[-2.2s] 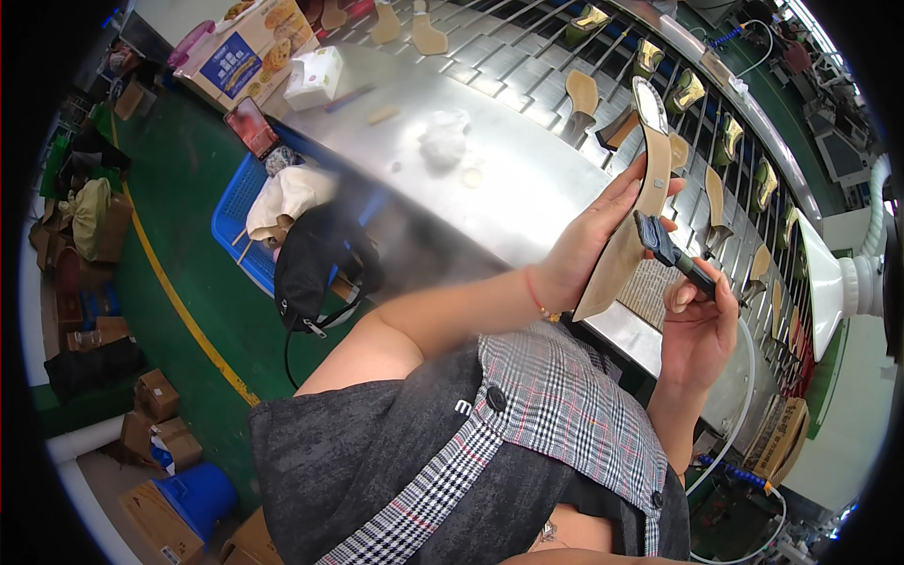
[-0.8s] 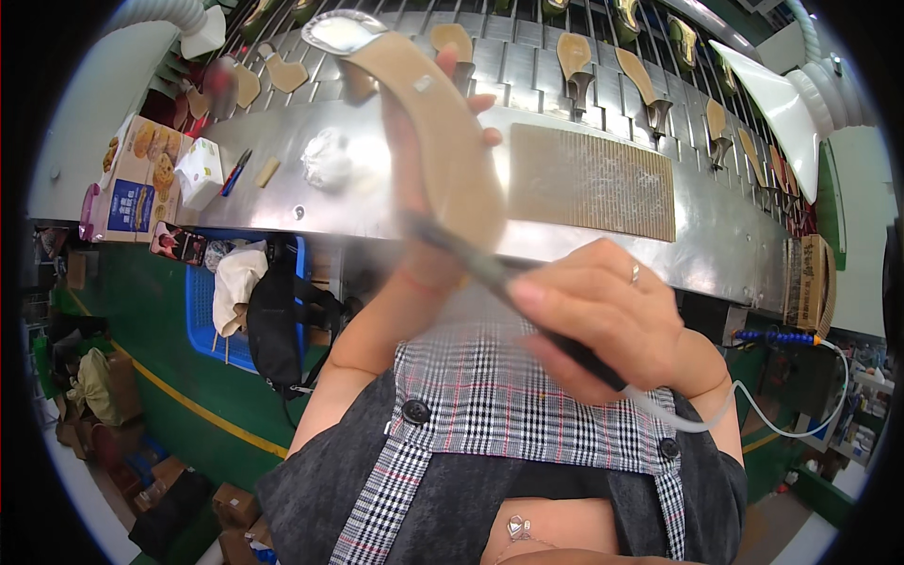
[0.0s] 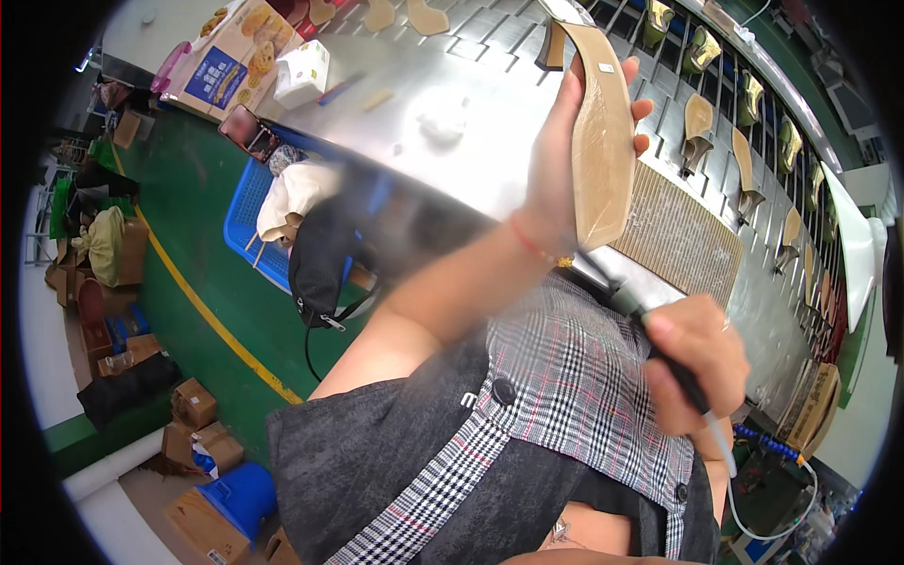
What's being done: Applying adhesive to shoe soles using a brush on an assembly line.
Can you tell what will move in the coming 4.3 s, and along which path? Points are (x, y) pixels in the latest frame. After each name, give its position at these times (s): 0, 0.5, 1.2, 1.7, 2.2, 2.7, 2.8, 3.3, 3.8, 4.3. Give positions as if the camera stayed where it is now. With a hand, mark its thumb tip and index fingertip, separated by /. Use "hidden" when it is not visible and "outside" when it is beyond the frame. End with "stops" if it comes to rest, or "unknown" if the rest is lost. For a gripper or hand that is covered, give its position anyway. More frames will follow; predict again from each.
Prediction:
black glue brush with feed tube: (633, 311) (633, 329) (621, 322) (658, 290) (616, 305) (610, 315) (618, 285) (660, 271) (695, 271) (723, 281)
tan high-heeled shoe sole: (603, 124) (594, 151) (603, 155) (593, 132) (567, 126) (566, 143) (569, 144) (577, 164) (572, 185) (581, 210)
left hand: (564, 74)/(620, 66) (559, 87)/(632, 98) (565, 87)/(629, 88) (569, 82)/(559, 26) (535, 78)/(540, 28) (538, 84)/(591, 74) (542, 84)/(600, 80) (561, 100)/(630, 118) (554, 98)/(626, 142) (535, 100)/(630, 157)
right hand: (645, 336)/(657, 308) (643, 354)/(640, 328) (628, 352)/(628, 319) (641, 321)/(671, 281) (624, 336)/(642, 302) (615, 356)/(628, 319) (621, 346)/(632, 306) (665, 327)/(665, 297) (711, 337)/(699, 306) (739, 344)/(730, 310)

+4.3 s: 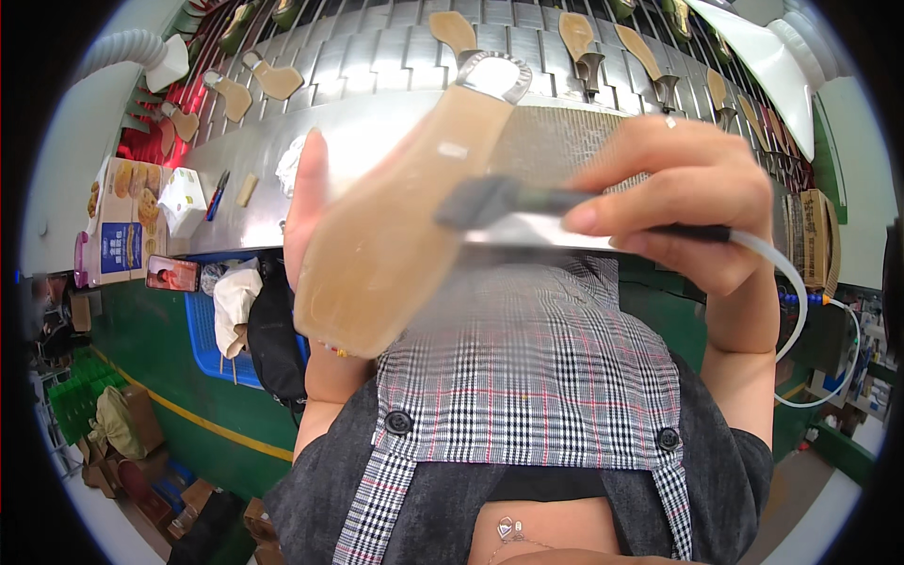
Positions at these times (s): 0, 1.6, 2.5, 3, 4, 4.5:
black glue brush with feed tube: (572, 206) (549, 188) (539, 250) (560, 256) (570, 258) (598, 236)
tan high-heeled shoe sole: (410, 212) (406, 148) (416, 123) (458, 163) (459, 163) (440, 165)
left hand: (310, 146)/(433, 129) (461, 244)/(447, 158) (453, 198)/(427, 163) (467, 234)/(446, 199) (424, 255)/(422, 180) (396, 248)/(397, 182)
right hand: (635, 269)/(601, 235) (587, 215)/(558, 173) (599, 277)/(562, 240) (608, 316)/(575, 267) (614, 291)/(586, 273) (625, 274)/(614, 248)

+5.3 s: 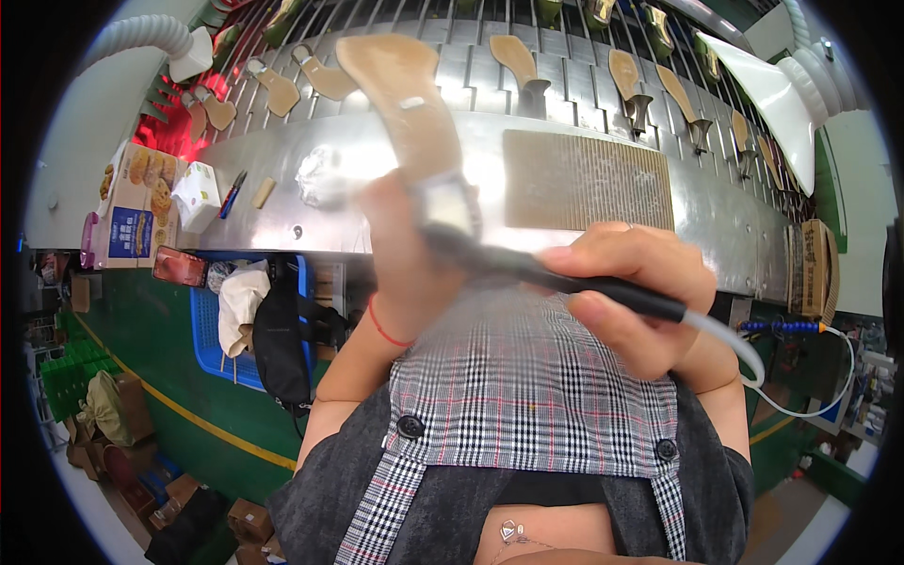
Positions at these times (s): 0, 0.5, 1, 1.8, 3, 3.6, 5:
black glue brush with feed tube: (548, 275) (605, 217) (591, 252) (658, 218) (628, 226) (626, 221) (486, 309)
tan high-heeled shoe sole: (417, 127) (448, 151) (469, 182) (523, 183) (452, 32) stops
tan high-heeled shoe sole: (325, 78) (325, 78) (325, 78) (325, 78) (361, 74) (372, 18) (420, 155)
left hand: (460, 213)/(433, 172) (467, 228)/(441, 194) (469, 271)/(449, 210) (487, 268)/(474, 209) (356, 72)/(342, 80) (338, 36)/(360, 24) (365, 177)/(402, 99)
right hand: (568, 302)/(556, 255) (654, 275)/(630, 230) (633, 298)/(611, 281) (702, 260)/(690, 219) (611, 252)/(611, 226) (612, 246)/(611, 221) (511, 329)/(508, 275)

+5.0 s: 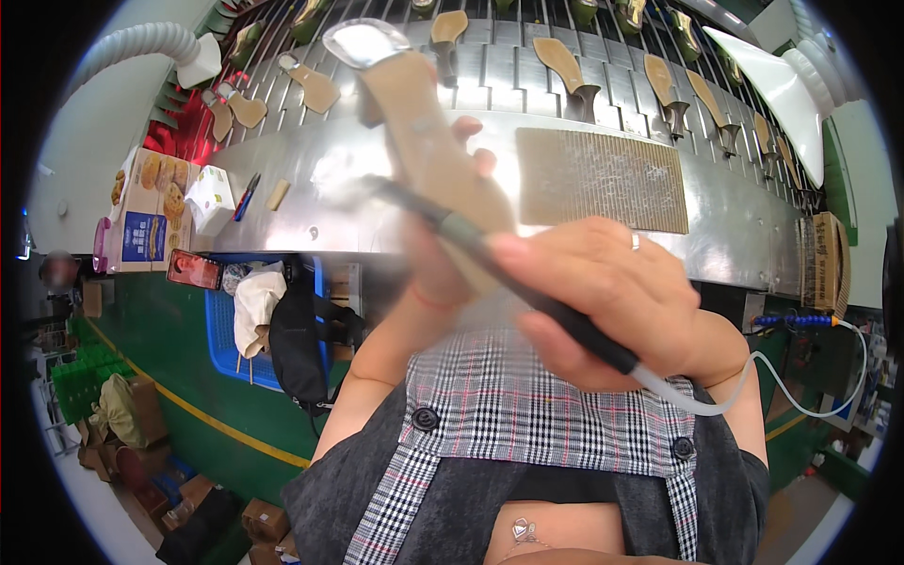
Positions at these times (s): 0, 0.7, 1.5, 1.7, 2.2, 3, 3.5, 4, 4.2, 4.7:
black glue brush with feed tube: (494, 261) (497, 264) (506, 186) (507, 233) (504, 293) (528, 290) (536, 313) (552, 289) (557, 283) (580, 244)
tan high-heeled shoe sole: (428, 148) (401, 167) (411, 166) (407, 162) (390, 167) (417, 179) (429, 188) (430, 200) (431, 205) (439, 218)
left hand: (382, 164)/(412, 95) (347, 173)/(348, 76) (382, 158)/(380, 74) (375, 172)/(365, 70) (335, 164)/(343, 73) (368, 126)/(429, 92) (394, 128)/(463, 108) (398, 124)/(493, 122) (394, 127)/(499, 126) (367, 137)/(490, 132)
right hand: (518, 283)/(511, 226) (538, 303)/(516, 252) (555, 224)/(526, 172) (552, 264)/(518, 207) (543, 304)/(509, 257) (565, 312)/(518, 305) (571, 288)/(541, 278) (614, 299)/(565, 281) (619, 300)/(570, 280) (639, 269)/(590, 240)

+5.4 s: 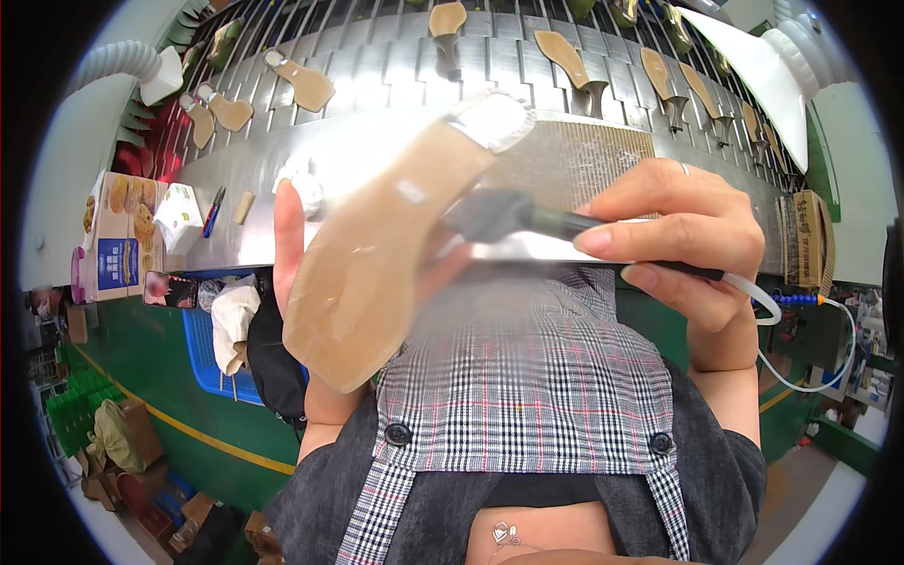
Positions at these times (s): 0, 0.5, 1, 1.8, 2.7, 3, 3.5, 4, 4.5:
black glue brush with feed tube: (576, 229) (598, 181) (531, 266) (551, 248) (603, 218) (615, 205) (630, 162) (612, 182) (612, 178)
tan high-heeled shoe sole: (388, 240) (360, 225) (380, 133) (455, 179) (445, 189) (443, 185) (409, 73) (392, 47) (392, 47)
tan high-heeled shoe sole: (307, 83) (307, 83) (307, 83) (307, 83) (307, 83) (307, 83) (307, 83) (316, 72) (308, 57)
left hand: (281, 190)/(410, 163) (318, 204)/(415, 173) (438, 226)/(440, 181) (444, 254)/(415, 200) (413, 263)/(401, 211) (411, 256)/(393, 198) (431, 98)/(421, 83) (346, 80)/(331, 85) (304, 63)/(315, 57)
right hand: (643, 275)/(601, 226) (658, 200)/(612, 165) (573, 278)/(537, 234) (604, 310)/(560, 281) (647, 270)/(624, 228) (667, 238)/(636, 195) (676, 166)/(643, 152) (650, 185)/(623, 175) (647, 181)/(620, 171)

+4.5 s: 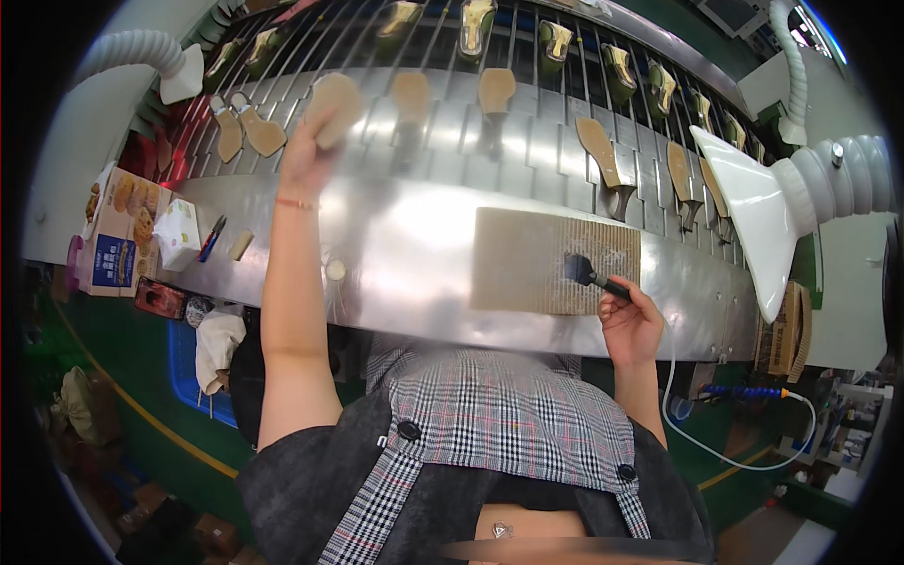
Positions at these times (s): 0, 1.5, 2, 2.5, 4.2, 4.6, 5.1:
black glue brush with feed tube: (605, 282) (596, 362) (576, 369) (564, 385) (654, 380) (665, 351) (633, 356)
tan high-heeled shoe sole: (335, 109) (561, 243) (517, 229) (509, 247) (479, 339) (470, 341) (489, 263)
left hand: (329, 110)/(340, 104) (545, 215)/(564, 180) (491, 183)/(536, 163) (482, 195)/(546, 188) (408, 251)/(532, 285) (393, 262)/(520, 289) (479, 355)/(488, 261)
right hand: (637, 289)/(614, 277) (602, 364)/(621, 345) (580, 383)/(589, 364) (580, 400)/(581, 383) (673, 408)/(667, 393) (689, 387)/(675, 365) (658, 373)/(641, 342)

